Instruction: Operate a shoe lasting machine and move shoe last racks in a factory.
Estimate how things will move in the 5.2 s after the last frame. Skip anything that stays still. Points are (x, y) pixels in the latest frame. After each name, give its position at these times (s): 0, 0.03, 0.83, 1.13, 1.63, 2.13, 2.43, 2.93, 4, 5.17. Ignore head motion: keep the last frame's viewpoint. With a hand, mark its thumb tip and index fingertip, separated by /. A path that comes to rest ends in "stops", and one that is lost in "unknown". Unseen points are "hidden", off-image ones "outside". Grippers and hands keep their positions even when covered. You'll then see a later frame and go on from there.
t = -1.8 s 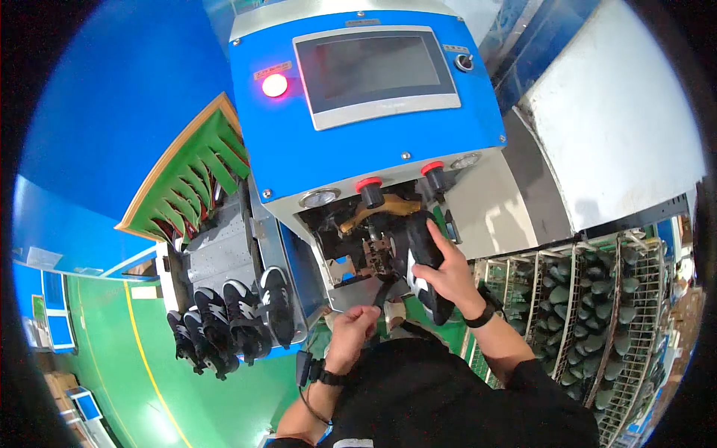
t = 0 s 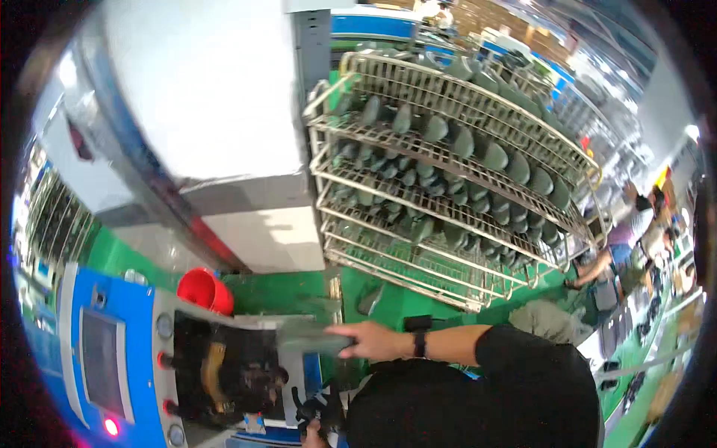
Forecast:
black and white sneaker: (319, 412) (320, 408) (312, 425) outside outside (599, 422) hidden hidden hidden hidden
black and white sneaker: hidden hidden hidden outside outside (597, 429) hidden hidden hidden hidden
black and white sneaker: hidden hidden hidden hidden hidden hidden hidden outside outside (314, 386)
dark green shoe last: (314, 339) (327, 319) hidden hidden hidden hidden hidden hidden hidden hidden
left hand: (311, 422)/(318, 411) (312, 421)/(320, 411) outside outside outside (597, 414)/(602, 410) outside outside outside (333, 390)/(321, 385)
right hand: (343, 357)/(328, 329) (360, 341)/(350, 314) (457, 198)/(463, 194) (332, 296)/(324, 291) (297, 388)/(290, 385) (314, 407)/(309, 407) (248, 421)/(241, 421) (181, 444)/(149, 431) outside (321, 374)/(288, 369)

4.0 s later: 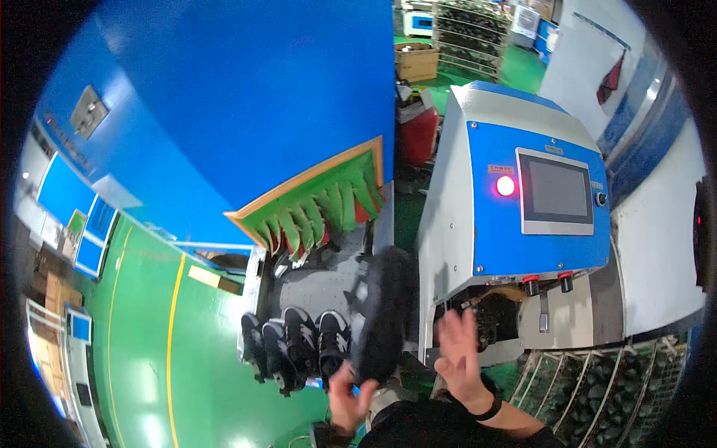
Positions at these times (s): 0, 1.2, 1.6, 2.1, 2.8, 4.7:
black and white sneaker: (381, 314) (515, 400) (526, 393) (516, 341) (513, 325) (447, 415)
dark green shoe last: hidden hidden (499, 372) hidden hidden (515, 433)
left hand: (376, 381)/(363, 364) (497, 410)/(500, 398) (487, 429)/(486, 423) (433, 385)/(427, 383) (437, 372)/(431, 368) (460, 429)/(443, 423)
right hand: (441, 359)/(464, 312) (514, 399)/(510, 365) (531, 384)/(527, 366) (502, 340)/(517, 301) (495, 332)/(524, 302) (505, 438)/(512, 435)

